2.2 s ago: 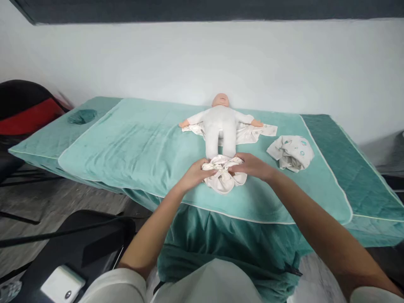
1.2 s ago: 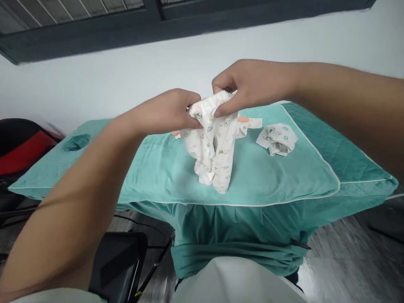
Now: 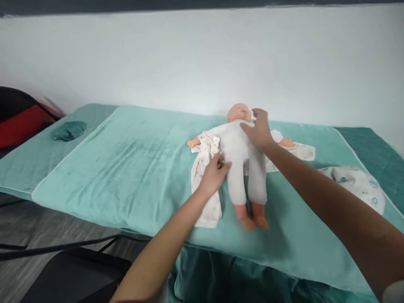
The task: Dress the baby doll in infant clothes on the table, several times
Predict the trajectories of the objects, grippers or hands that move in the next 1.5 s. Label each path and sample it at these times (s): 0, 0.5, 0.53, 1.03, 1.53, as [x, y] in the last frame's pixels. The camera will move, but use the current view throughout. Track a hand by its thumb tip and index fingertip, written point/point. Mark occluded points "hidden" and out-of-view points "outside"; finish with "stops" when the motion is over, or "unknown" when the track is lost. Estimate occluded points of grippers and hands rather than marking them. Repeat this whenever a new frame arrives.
baby doll: [242, 147] [240, 145] [236, 142] [182, 129] [174, 127]
right hand: [241, 126]/[250, 112] [238, 116]/[238, 119] [237, 115]/[236, 118] [189, 107]/[191, 106] [196, 108]/[201, 114]

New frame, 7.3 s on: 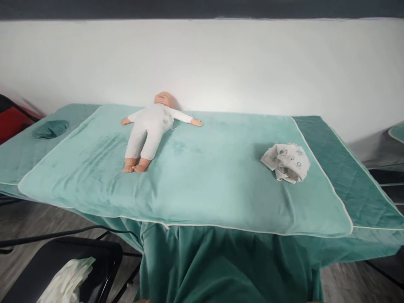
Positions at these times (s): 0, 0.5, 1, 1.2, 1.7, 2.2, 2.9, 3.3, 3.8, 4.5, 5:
white baby shirt with teal print: [283, 162] [283, 162] [283, 162] [283, 162] [243, 156] [231, 158] [231, 159] [229, 158] [238, 159] [235, 159] [221, 159]
white baby pants with teal print: [292, 160] [292, 160] [292, 160] [292, 160] [250, 150] [235, 147] [234, 147] [251, 148] [266, 149] [310, 167] [315, 181]

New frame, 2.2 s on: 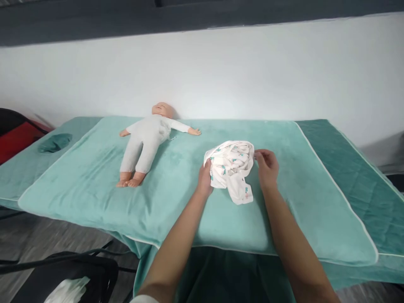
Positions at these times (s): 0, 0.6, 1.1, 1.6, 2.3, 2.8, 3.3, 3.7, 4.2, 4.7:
white baby shirt with teal print: [230, 168] [230, 170] [228, 169] [238, 169] [235, 169] [219, 171] [219, 180] [229, 190] [235, 155] [229, 171]
white baby pants with teal print: [235, 157] [233, 157] [252, 157] [270, 157] [320, 178] [327, 196] [313, 195] stops
left hand: [211, 158]/[217, 155] [203, 157]/[210, 161] [187, 157]/[189, 154] [230, 172]/[223, 156] [220, 164]/[218, 166] [185, 176]/[186, 178] [207, 178]/[205, 169] [216, 160]/[220, 157] [193, 142]/[197, 136] [172, 150]/[184, 141]
right hand: [255, 156]/[254, 153] [241, 167]/[243, 162] unknown

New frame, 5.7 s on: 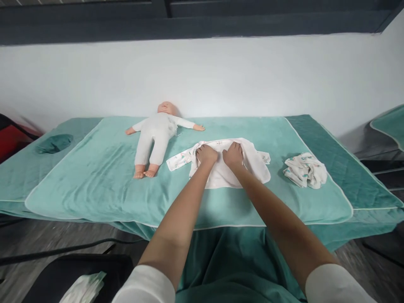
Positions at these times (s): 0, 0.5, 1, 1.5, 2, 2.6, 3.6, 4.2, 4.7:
white baby shirt with teal print: [221, 163] [223, 158] [222, 154] [222, 154] [222, 152] [223, 150] [221, 153] [227, 152] [225, 152]
left hand: [212, 152]/[207, 148] [216, 143]/[209, 136] [216, 137]/[208, 132] [216, 137]/[209, 133] [215, 136]/[208, 130] [215, 134]/[208, 129] [202, 149]/[205, 144] [190, 145]/[191, 139] [181, 142]/[177, 135]
right hand: [226, 151]/[233, 144] [230, 143]/[237, 135] [228, 139]/[234, 132] [228, 139]/[234, 132] [229, 139]/[234, 130] [229, 137]/[234, 128] [228, 136]/[232, 131] [212, 143]/[210, 138] [206, 143]/[204, 137]

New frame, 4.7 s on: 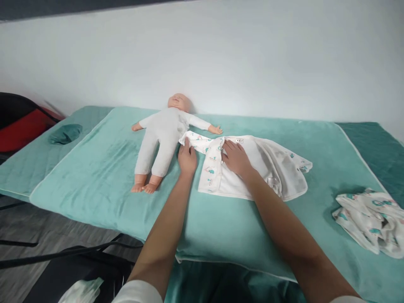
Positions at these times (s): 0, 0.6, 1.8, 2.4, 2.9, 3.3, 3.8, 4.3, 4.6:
white baby shirt with teal print: [246, 167] [246, 168] [245, 171] [242, 171] [245, 169] [244, 167] [247, 168] [245, 169] [236, 171]
left hand: [191, 147]/[188, 138] [199, 162]/[201, 161] [222, 192]/[222, 192] [188, 182]/[180, 178] [209, 180]/[212, 177] [209, 180]/[211, 176] stops
right hand: [223, 153]/[221, 143] [222, 154]/[225, 137] [236, 146]/[235, 142] [224, 154]/[220, 142] [229, 163]/[224, 153] [292, 158]/[298, 158] [298, 153]/[297, 145] [270, 157]/[269, 143] [256, 155]/[255, 145]

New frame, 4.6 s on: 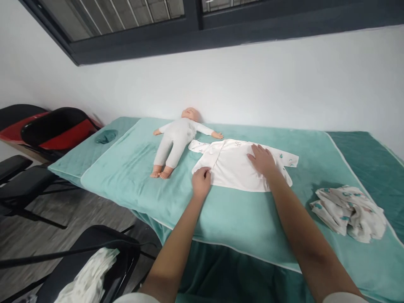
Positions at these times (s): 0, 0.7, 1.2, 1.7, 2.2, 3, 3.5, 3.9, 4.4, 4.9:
baby doll: [180, 133] [180, 133] [178, 133] [184, 130] [238, 148] [244, 149] [248, 151] stops
white baby shirt with teal print: [237, 166] [237, 166] [237, 166] [237, 166] [237, 166] [265, 162] [222, 171] [219, 169] [219, 169] [222, 172]
left hand: [207, 172]/[210, 169] [190, 168]/[192, 164] [167, 143]/[168, 143] [175, 132]/[179, 131] [227, 156]/[227, 150] [223, 154]/[225, 157] [215, 150]/[216, 150] [205, 149]/[206, 148] [201, 148]/[202, 149] [215, 152]/[216, 153]
right hand: [249, 155]/[249, 147] [236, 156]/[236, 149] [191, 123]/[198, 121] unknown

